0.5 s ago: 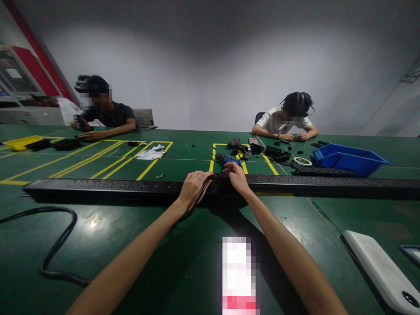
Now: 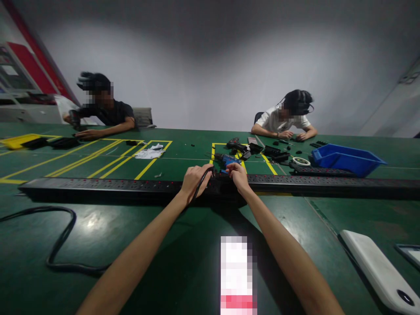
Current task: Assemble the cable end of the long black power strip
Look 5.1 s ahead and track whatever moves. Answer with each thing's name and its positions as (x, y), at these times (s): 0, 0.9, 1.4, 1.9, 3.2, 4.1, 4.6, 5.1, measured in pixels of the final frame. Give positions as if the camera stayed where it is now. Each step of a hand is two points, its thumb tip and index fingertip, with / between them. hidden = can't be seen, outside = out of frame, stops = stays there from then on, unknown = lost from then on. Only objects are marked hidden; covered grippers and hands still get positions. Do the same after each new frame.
right hand: (233, 174)/(227, 167) (231, 174)/(226, 169) (231, 175)/(226, 169) (231, 175)/(225, 169) (218, 166)/(218, 168) stops

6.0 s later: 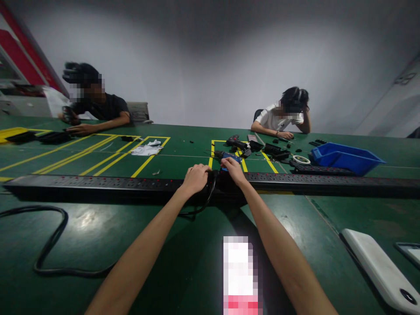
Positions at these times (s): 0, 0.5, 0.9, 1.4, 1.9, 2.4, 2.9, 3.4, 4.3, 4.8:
right hand: (223, 159)/(221, 163) (213, 168)/(216, 170) (212, 168)/(215, 170) (212, 168)/(216, 167) (220, 173)/(215, 168) (220, 170)/(219, 172) (219, 170)/(219, 171) (226, 166)/(220, 165) (229, 168)/(222, 164) (231, 168)/(226, 163)

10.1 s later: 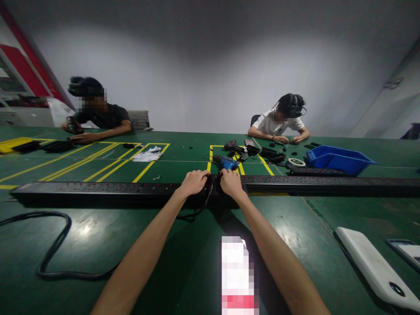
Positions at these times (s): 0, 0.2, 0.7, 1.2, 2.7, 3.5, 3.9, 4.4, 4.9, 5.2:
right hand: (224, 176)/(222, 174) (223, 176)/(222, 174) (223, 176)/(222, 174) (223, 176)/(222, 173) (213, 181)/(212, 175) (211, 180)/(213, 176) (211, 179)/(213, 175) (210, 173)/(211, 175) (214, 175)/(211, 175) (216, 182)/(211, 174)

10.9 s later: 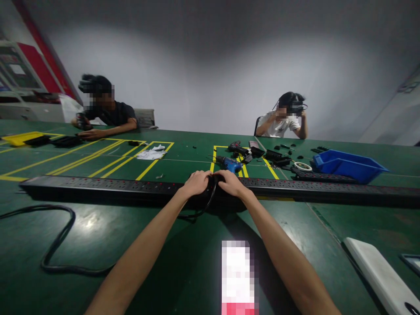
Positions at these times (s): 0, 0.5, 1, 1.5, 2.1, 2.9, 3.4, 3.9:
right hand: (219, 181)/(213, 175) (212, 181)/(216, 176) (212, 179)/(216, 175) (212, 179)/(217, 177) (209, 178)/(217, 174) (210, 178)/(217, 173) (212, 175)/(217, 173) (214, 180)/(218, 175)

